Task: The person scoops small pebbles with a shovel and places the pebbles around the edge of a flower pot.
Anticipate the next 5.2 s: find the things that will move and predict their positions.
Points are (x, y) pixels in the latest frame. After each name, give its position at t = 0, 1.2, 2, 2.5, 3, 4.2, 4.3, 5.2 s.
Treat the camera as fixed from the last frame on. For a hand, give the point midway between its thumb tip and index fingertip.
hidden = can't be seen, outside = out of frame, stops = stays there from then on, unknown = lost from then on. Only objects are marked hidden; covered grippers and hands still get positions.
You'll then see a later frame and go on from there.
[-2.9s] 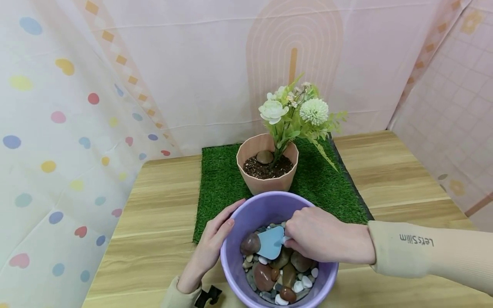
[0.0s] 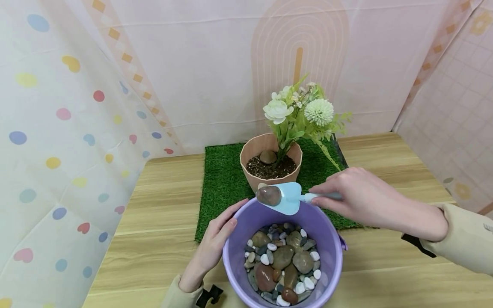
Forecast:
light blue small shovel: (290, 198) (281, 165) (271, 162) (270, 163) (268, 164) (277, 168) (278, 167) (289, 169)
round reddish-brown stone: (269, 195) (265, 161) (258, 161) stops
right hand: (297, 199) (280, 168) (271, 168) (270, 166) (267, 164) (281, 162) (283, 162) (298, 176)

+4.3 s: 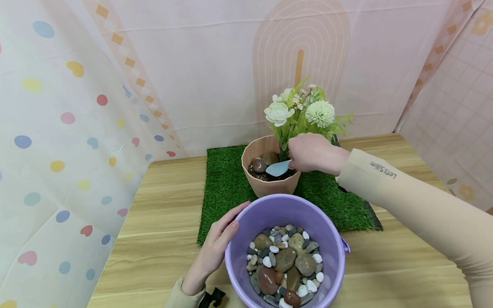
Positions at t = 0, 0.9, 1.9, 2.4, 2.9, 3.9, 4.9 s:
light blue small shovel: (280, 169) (290, 171) (299, 193) (299, 219) (302, 232) (307, 239) (306, 236)
right hand: (284, 163) (299, 178) (308, 197) (312, 223) (312, 234) (318, 233) (316, 227)

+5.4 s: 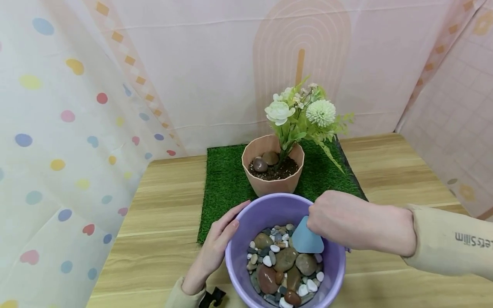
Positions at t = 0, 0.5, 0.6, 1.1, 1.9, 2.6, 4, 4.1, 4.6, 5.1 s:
light blue small shovel: (307, 237) (303, 237) (303, 237) (298, 249) (280, 265) (278, 268) (284, 246) (286, 242) (291, 216) (294, 185)
large oval olive-brown stone: (285, 259) (285, 258) (285, 259) (282, 260) (264, 278) (260, 271) (262, 245) (263, 241) (271, 213) (276, 179)
right hand: (315, 226) (306, 229) (306, 229) (300, 247) (285, 257) (284, 260) (288, 240) (290, 235) (298, 212) (301, 183)

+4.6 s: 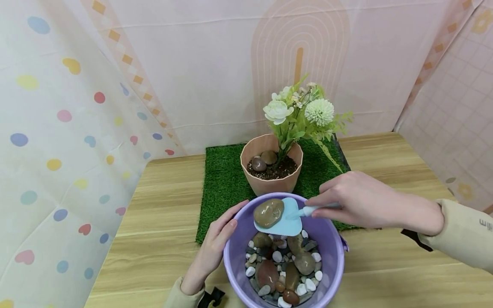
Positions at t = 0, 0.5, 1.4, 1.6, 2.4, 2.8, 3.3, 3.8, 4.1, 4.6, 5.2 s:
light blue small shovel: (290, 216) (292, 184) (283, 166) (278, 166) (273, 170) (277, 168) (281, 165) (284, 160) (288, 162) (286, 178) (284, 214)
large oval olive-brown stone: (269, 213) (274, 178) (270, 162) (265, 162) (259, 170) (261, 173) stops
right hand: (296, 212) (299, 183) (283, 166) (279, 167) (276, 173) (283, 167) (287, 163) (293, 162) (299, 165) (300, 180) (294, 213)

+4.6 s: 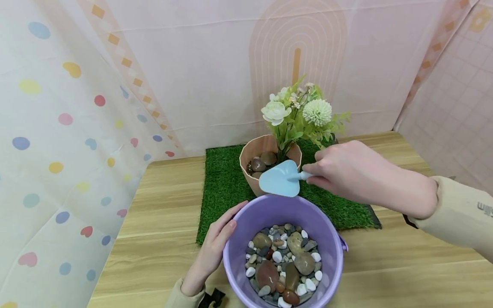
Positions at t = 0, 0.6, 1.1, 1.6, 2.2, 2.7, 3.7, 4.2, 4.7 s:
light blue small shovel: (284, 178) (282, 214) (286, 230) (285, 239) (279, 245) (278, 246) (280, 248) (279, 250) (275, 247)
right hand: (298, 180) (292, 213) (296, 226) (298, 234) (285, 240) (288, 244) stops

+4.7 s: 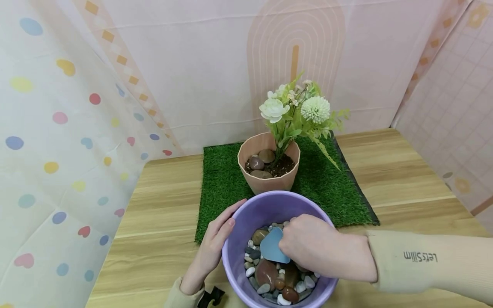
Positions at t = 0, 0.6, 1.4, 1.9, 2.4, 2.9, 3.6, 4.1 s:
light blue small shovel: (274, 246) (273, 251) (271, 255) (272, 256) (271, 254) (269, 253) (270, 239) (284, 205)
bunch of small gray and beige pebbles: (251, 256) (250, 258) (250, 262) (250, 264) (249, 260) (249, 259) (243, 244) (259, 204)
right hand: (286, 245) (284, 249) (277, 255) (279, 256) (278, 253) (275, 253) (277, 238) (292, 204)

